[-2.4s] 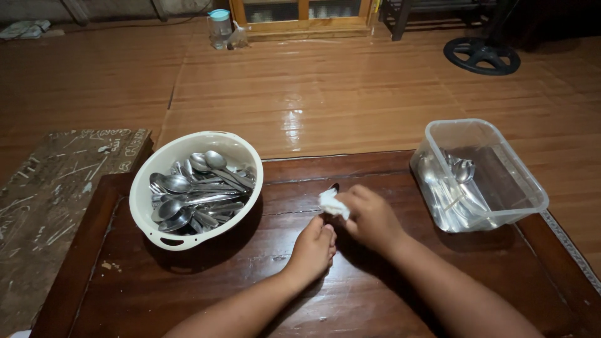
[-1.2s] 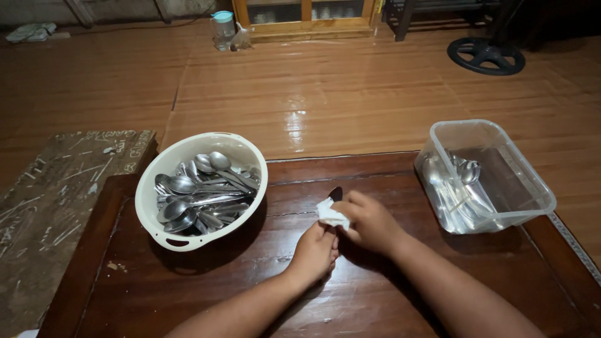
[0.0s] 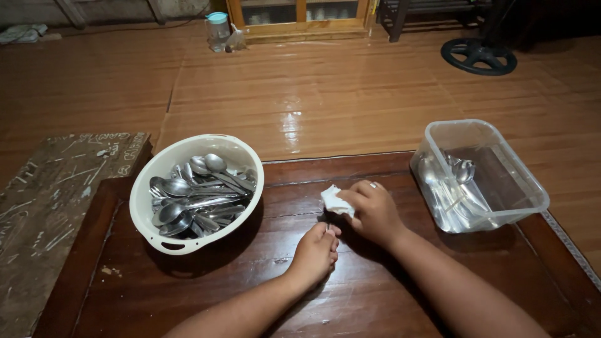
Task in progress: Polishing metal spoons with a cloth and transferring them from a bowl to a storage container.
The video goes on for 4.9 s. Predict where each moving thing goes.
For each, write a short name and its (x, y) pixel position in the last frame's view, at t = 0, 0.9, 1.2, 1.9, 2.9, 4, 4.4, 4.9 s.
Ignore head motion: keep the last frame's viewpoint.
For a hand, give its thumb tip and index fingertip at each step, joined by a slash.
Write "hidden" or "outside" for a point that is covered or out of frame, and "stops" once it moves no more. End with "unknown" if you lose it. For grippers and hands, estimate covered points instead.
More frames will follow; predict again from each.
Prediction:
metal spoon: (331, 225) (330, 227) (330, 225) (331, 222) (318, 224) (323, 216) stops
white cloth: (335, 201) (330, 219) (333, 209) (345, 194) (323, 213) (326, 194) (324, 200) (324, 203)
left hand: (330, 233)/(339, 234) (331, 239)/(334, 244) (329, 230)/(336, 231) (333, 231)/(341, 231) (320, 231)/(327, 229) (322, 225)/(330, 226) stops
right hand: (345, 213)/(340, 196) (342, 224)/(331, 212) (342, 218)/(337, 203) (359, 206)/(350, 186) (333, 217)/(322, 204) (349, 208)/(334, 186) (343, 206)/(332, 195) (346, 210)/(331, 195)

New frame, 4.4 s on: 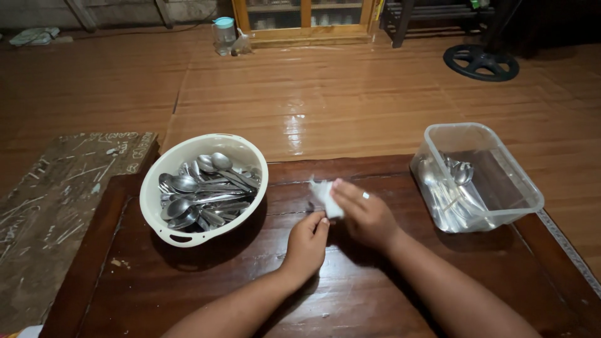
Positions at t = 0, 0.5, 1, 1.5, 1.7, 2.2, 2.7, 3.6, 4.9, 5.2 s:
white cloth: (327, 197) (327, 199) (325, 210) (327, 193) (324, 199) (319, 205) (324, 190) (324, 197) (323, 201) (320, 207)
right hand: (344, 203)/(334, 192) (348, 207)/(334, 191) (336, 218)/(327, 204) (348, 204)/(332, 187) (345, 209)/(328, 192) (337, 215)/(323, 202) (348, 207)/(331, 186) (347, 211)/(329, 190) (351, 215)/(328, 194) (342, 220)/(325, 202)

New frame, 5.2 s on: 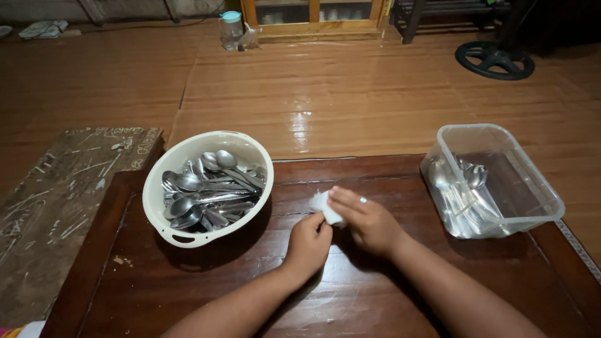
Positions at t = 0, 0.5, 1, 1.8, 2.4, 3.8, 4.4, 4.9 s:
metal spoon: (324, 221) (325, 211) (320, 203) (330, 224) (329, 226) (331, 211) stops
white cloth: (326, 207) (346, 190) (340, 205) (333, 207) (336, 218) (350, 194) (343, 201) (348, 198)
left hand: (326, 229)/(332, 225) (327, 220)/(333, 214) (324, 212)/(327, 227) (329, 218)/(336, 229) (329, 224)/(338, 228) (329, 216)/(342, 223) (330, 220)/(336, 232) (331, 221)/(335, 234)
right hand: (348, 221)/(331, 202) (373, 201)/(353, 185) (366, 207)/(352, 201) (342, 215)/(340, 199) (349, 218)/(344, 209) (353, 198)/(352, 182) (347, 208)/(346, 185) (359, 208)/(351, 184)

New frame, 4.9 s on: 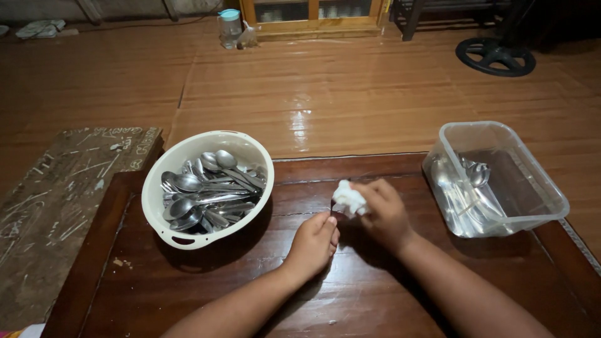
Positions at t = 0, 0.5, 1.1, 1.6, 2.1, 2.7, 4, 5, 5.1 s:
metal spoon: (332, 213) (331, 215) (307, 197) (308, 204) (333, 202) (340, 200) stops
white cloth: (348, 198) (339, 215) (349, 200) (340, 215) (362, 191) (344, 203) (341, 211) (337, 213) (340, 207)
left hand: (331, 221)/(336, 234) (329, 230)/(340, 227) (313, 202)/(321, 200) (318, 199)/(323, 200) (323, 202)/(325, 196) (321, 208)/(335, 217) (319, 214)/(334, 220) (322, 215)/(335, 226) (322, 215)/(335, 227)
right hand: (359, 208)/(351, 184) (343, 216)/(340, 204) (356, 211)/(350, 197) (350, 222)/(341, 207) (369, 197)/(362, 180) (361, 211)/(349, 194) (348, 224)/(346, 200) (349, 223)/(342, 203) (356, 216)/(347, 199)

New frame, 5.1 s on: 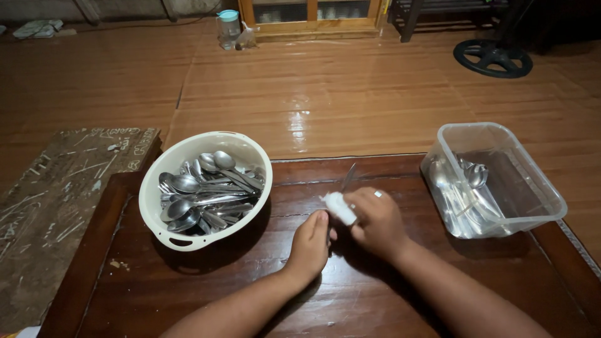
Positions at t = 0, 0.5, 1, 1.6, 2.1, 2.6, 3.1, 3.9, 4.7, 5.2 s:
white cloth: (339, 207) (354, 189) (357, 185) (342, 206) (346, 199) (353, 189) (354, 191) (335, 214) (358, 191) (364, 189)
left hand: (321, 216)/(334, 228) (326, 217)/(339, 228) (325, 218)/(339, 228) (323, 218)/(334, 230) (324, 219)/(337, 228) (326, 219)/(339, 229) (327, 220)/(339, 230) (323, 219)/(331, 227) (329, 225)/(340, 231) (338, 225)/(338, 234)
right hand: (355, 217)/(346, 200) (359, 198)/(359, 183) (363, 196)/(359, 180) (355, 215)/(342, 200) (362, 211)/(349, 194) (364, 200)/(355, 183) (368, 207)/(357, 184) (346, 225)/(336, 206) (372, 206)/(361, 185) (376, 204)/(368, 183)

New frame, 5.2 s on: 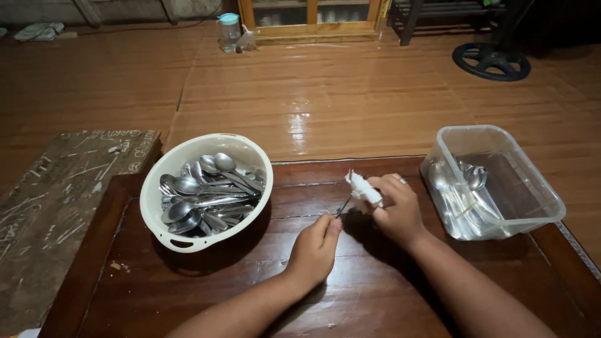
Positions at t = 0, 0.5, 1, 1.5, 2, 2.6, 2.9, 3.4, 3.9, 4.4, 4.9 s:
white cloth: (363, 190) (364, 186) (366, 184) (344, 210) (342, 213) (347, 204) (351, 199) (357, 194) stops
left hand: (337, 226)/(337, 234) (335, 228)/(339, 236) (334, 222)/(332, 223) (337, 229)/(328, 214) (337, 227)/(327, 217) (339, 227)/(326, 219) (339, 227)/(328, 222) stops
right hand: (375, 204)/(367, 184) (371, 199)/(366, 180) (373, 197)/(368, 180) (348, 224)/(340, 203) (345, 225)/(338, 207) (351, 217)/(345, 196) (352, 208)/(348, 191) (361, 205)/(356, 188) (361, 202)/(357, 185) stops

